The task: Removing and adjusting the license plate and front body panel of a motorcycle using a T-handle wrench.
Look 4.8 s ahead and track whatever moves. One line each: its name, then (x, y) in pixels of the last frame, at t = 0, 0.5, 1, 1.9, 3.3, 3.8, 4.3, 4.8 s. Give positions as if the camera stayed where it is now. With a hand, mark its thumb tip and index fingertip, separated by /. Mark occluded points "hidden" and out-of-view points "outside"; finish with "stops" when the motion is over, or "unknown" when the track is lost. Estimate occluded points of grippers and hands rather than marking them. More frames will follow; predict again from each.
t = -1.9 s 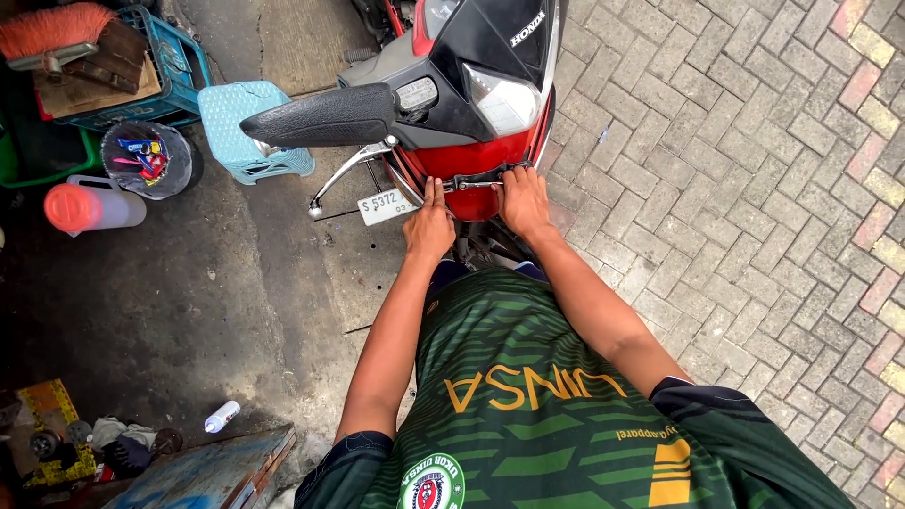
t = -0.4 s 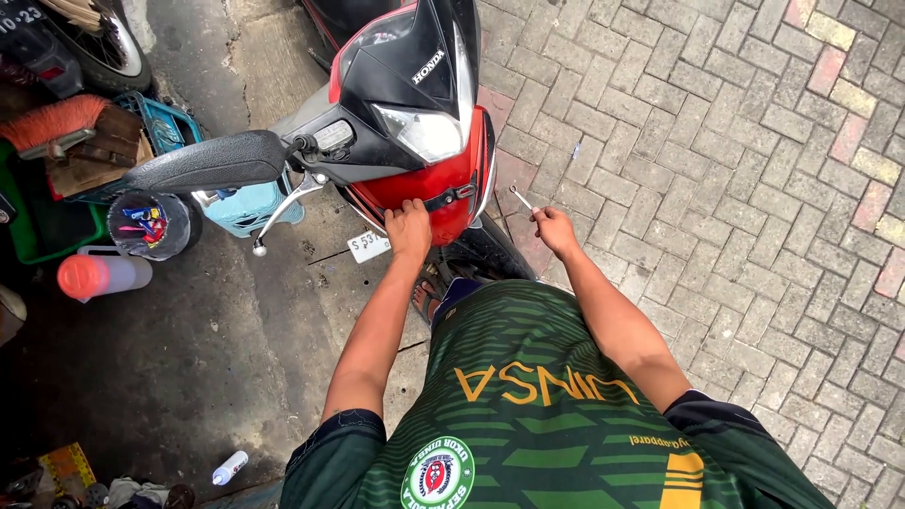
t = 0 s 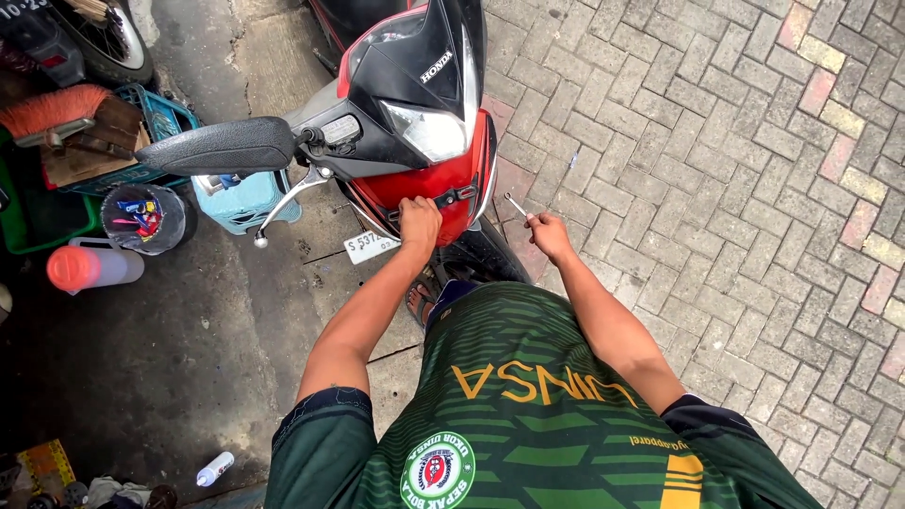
small silver wrench: (519, 208) (534, 214) (533, 218) (544, 220) (540, 185) (533, 193) (531, 194) (531, 201)
right hand: (528, 216)/(524, 226) (544, 223)/(537, 233) (544, 228)/(537, 239) (552, 227)/(545, 238) (545, 200)/(536, 206) (538, 206)/(530, 213) (538, 207)/(529, 214) (537, 214)/(530, 220)

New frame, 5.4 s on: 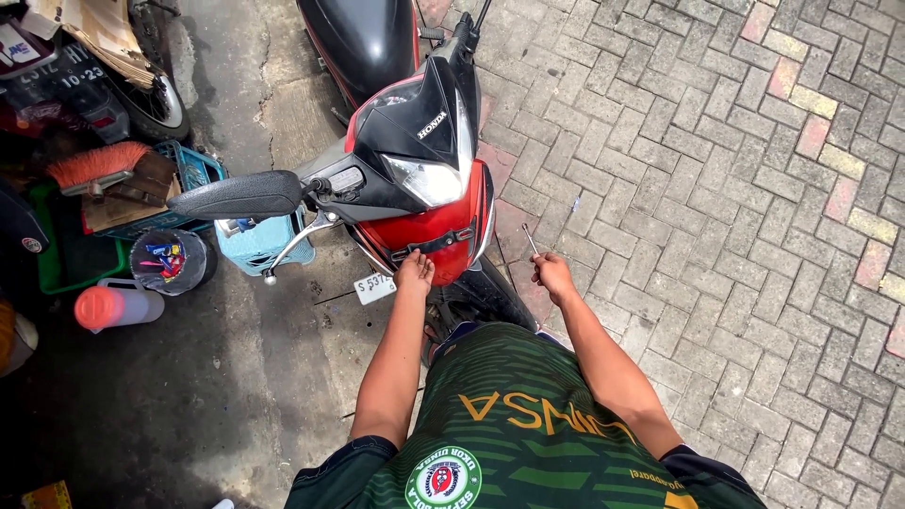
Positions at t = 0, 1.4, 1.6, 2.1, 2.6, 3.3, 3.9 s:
small silver wrench: (532, 242) (505, 247) (501, 248) (504, 247) stops
right hand: (535, 254)/(530, 260) (512, 259)/(510, 266) (506, 260)/(505, 267) (511, 258)/(510, 265) stops

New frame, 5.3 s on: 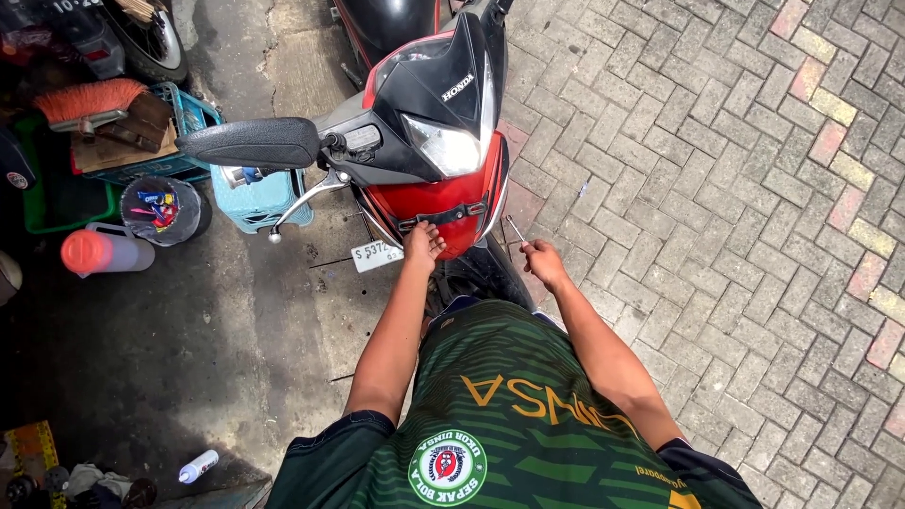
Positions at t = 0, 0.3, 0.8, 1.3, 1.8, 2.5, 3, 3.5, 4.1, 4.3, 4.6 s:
small silver wrench: (518, 232) (503, 225) (472, 230) (475, 232) (476, 228) (481, 218) (466, 235) (465, 231) (480, 226) (476, 229) (459, 232)
left hand: (428, 221)/(434, 223) (444, 241)/(441, 231) (453, 266)/(453, 227) (456, 262)/(458, 229) (458, 261)/(458, 231) (457, 260)/(456, 230) (463, 262)/(456, 232) (460, 265)/(455, 245) (452, 262)/(449, 231) (453, 263)/(449, 238) (458, 265)/(451, 244)
right hand: (524, 240)/(519, 249) (511, 236)/(503, 243) (479, 243)/(473, 247) (478, 240)/(471, 247) (483, 236)/(478, 243) (491, 227)/(489, 232) (464, 253)/(457, 251) (458, 250)/(450, 249) (492, 235)/(493, 238) (479, 244)/(473, 246) (457, 255)/(451, 254)

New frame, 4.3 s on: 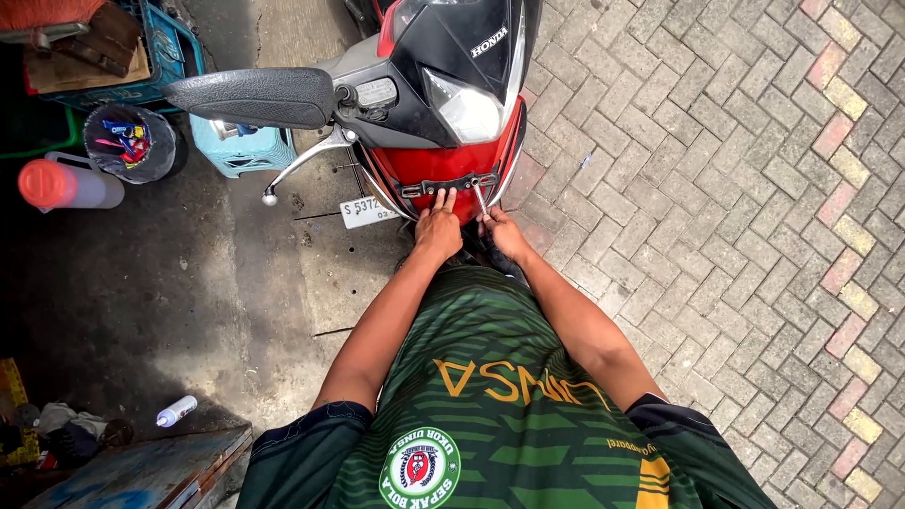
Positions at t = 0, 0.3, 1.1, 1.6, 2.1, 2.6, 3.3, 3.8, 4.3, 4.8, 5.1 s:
small silver wrench: (481, 199) (463, 202) (482, 198) (501, 206) (525, 227) (532, 231) (528, 233) (525, 232) (511, 189) (481, 166) (485, 173)
left hand: (455, 235)/(453, 208) (460, 238)/(454, 214) (464, 228)/(453, 204) (465, 219)/(457, 210) (464, 190)/(465, 184) (465, 187)/(464, 182) (463, 192)/(465, 183) (466, 189)/(464, 183) (466, 192)/(464, 182) (437, 201)/(435, 197) (432, 202)/(434, 198)
right hand: (483, 216)/(475, 218) (459, 226)/(453, 224) (490, 207)/(490, 210) (509, 215)/(512, 218) (530, 238)/(530, 242) (535, 244)/(533, 250) (530, 244)/(527, 251) (528, 243)/(525, 249) (518, 205)/(507, 214) (474, 190)/(474, 187) (465, 181)/(467, 190)

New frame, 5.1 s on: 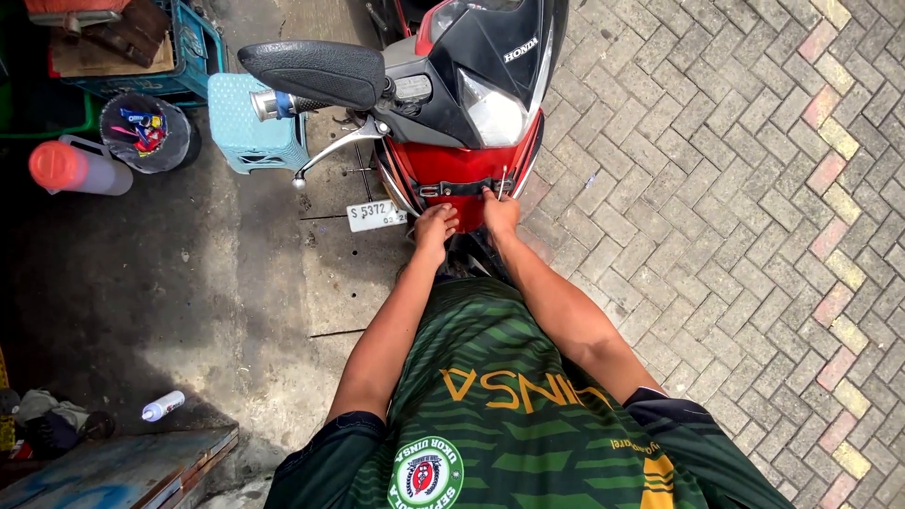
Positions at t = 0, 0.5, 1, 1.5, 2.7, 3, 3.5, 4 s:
small silver wrench: (502, 182) (505, 182) (500, 179) (490, 178) (478, 183) stops

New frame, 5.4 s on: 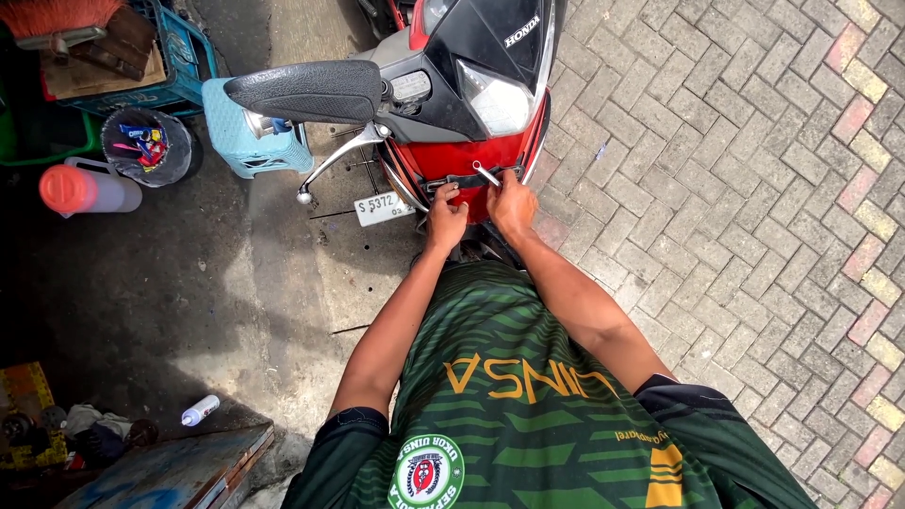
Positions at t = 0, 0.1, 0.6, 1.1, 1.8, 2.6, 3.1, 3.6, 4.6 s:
left hand: (465, 205)/(454, 186) (465, 205)/(454, 186) (466, 206)/(454, 186) (465, 206)/(453, 187) (465, 205)/(453, 185) (458, 205)/(450, 185) (450, 191)/(449, 183) stops

